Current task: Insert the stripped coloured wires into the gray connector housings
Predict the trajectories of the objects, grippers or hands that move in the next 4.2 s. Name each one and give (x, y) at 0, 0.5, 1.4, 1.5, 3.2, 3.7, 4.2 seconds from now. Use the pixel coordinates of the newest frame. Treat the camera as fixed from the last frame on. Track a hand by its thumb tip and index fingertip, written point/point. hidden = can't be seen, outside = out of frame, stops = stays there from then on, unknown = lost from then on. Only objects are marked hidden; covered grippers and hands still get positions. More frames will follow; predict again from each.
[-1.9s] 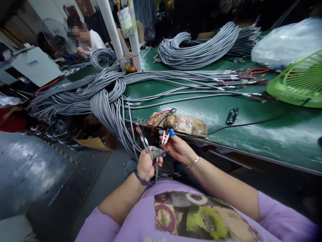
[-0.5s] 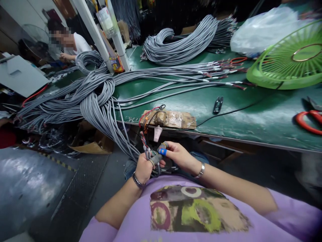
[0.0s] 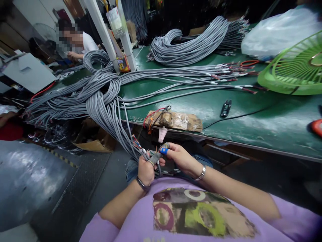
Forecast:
right hand: (160, 150)/(164, 153) (161, 152)/(165, 153) (166, 126)/(158, 135) (165, 125)/(159, 134) unknown

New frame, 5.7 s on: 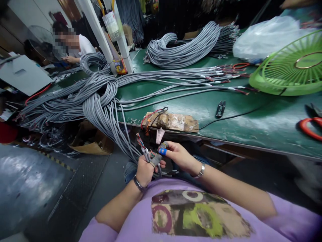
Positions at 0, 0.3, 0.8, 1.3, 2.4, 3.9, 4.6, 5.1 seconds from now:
left hand: (162, 155)/(161, 159) (157, 154)/(157, 158) (157, 154)/(158, 158) (158, 154)/(158, 160) (157, 152)/(159, 155) (158, 147)/(160, 152) (159, 149)/(159, 153) (160, 153)/(160, 158)
right hand: (159, 152)/(162, 153) (155, 150)/(160, 152) (154, 151)/(155, 153) (155, 151)/(158, 153) (164, 131)/(160, 140) (163, 130)/(158, 137) (165, 128)/(158, 138) (159, 151)/(160, 152)

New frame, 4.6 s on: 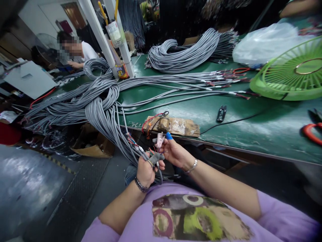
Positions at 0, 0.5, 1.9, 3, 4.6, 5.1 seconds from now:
right hand: (166, 132)/(159, 142) (160, 155)/(161, 156) (166, 132)/(155, 141) (157, 154)/(160, 155) unknown

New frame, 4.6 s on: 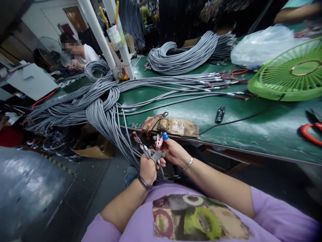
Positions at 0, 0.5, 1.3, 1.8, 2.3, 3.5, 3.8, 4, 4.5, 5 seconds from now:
gray cable with stripped coloured wires: (152, 157) (152, 157) (151, 158) (152, 164) (150, 163) (148, 163) (150, 160) (151, 158) (152, 158) (149, 162)
left hand: (161, 151)/(160, 156) (160, 150)/(159, 155) (158, 152)/(159, 156) (160, 159)/(160, 164) (159, 158)/(159, 162) (153, 156)/(155, 160) (155, 154)/(157, 156) (156, 150)/(158, 153) (159, 152)/(159, 155) (156, 155)/(156, 158)

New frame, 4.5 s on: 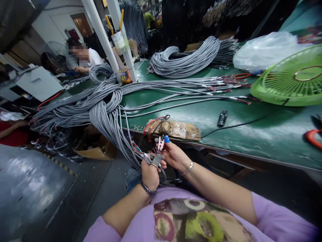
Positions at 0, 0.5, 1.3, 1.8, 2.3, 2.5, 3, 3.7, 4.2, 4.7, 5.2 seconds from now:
gray cable with stripped coloured wires: (153, 161) (151, 164) (147, 165) (148, 162) (150, 163) (148, 166) (149, 168) (151, 167) (152, 168) (149, 166) (150, 159)
left hand: (160, 154)/(161, 158) (157, 158)/(158, 161) (159, 160)/(156, 157) (158, 155)/(155, 152) (161, 157)/(159, 154) (160, 160)/(157, 157) (161, 163)/(160, 164) (162, 164)/(162, 168) (163, 164)/(162, 169) (158, 162)/(158, 168) (158, 153)/(159, 158)
right hand: (165, 135)/(158, 143) (163, 153)/(164, 156) (167, 138)/(161, 145) (164, 137)/(159, 142) (165, 136)/(159, 143) (167, 139)/(162, 147) (155, 163)/(155, 161) (157, 163)/(159, 163) (158, 160)/(161, 162) (162, 154)/(163, 159) (164, 138)/(162, 147)

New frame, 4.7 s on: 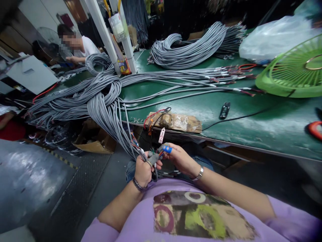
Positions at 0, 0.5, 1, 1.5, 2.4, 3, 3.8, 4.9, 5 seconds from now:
gray cable with stripped coloured wires: (150, 159) (150, 152) (152, 151) (150, 157) (156, 175) (154, 165) (156, 162) (156, 157) (155, 157)
left hand: (159, 154)/(158, 160) (159, 146)/(160, 150) (162, 145)/(161, 150) (162, 156)/(159, 146) (149, 159)/(151, 154) (160, 161)/(161, 159) (164, 163)/(161, 168) (164, 155)/(163, 165) (163, 155)/(162, 163)
right hand: (163, 147)/(163, 152) (165, 130)/(163, 139) (166, 127)/(160, 136) (171, 138)/(168, 143) (168, 160)/(167, 161) (159, 170)/(160, 170) (158, 157)/(161, 157) (160, 151)/(163, 153) (159, 151)/(163, 154)

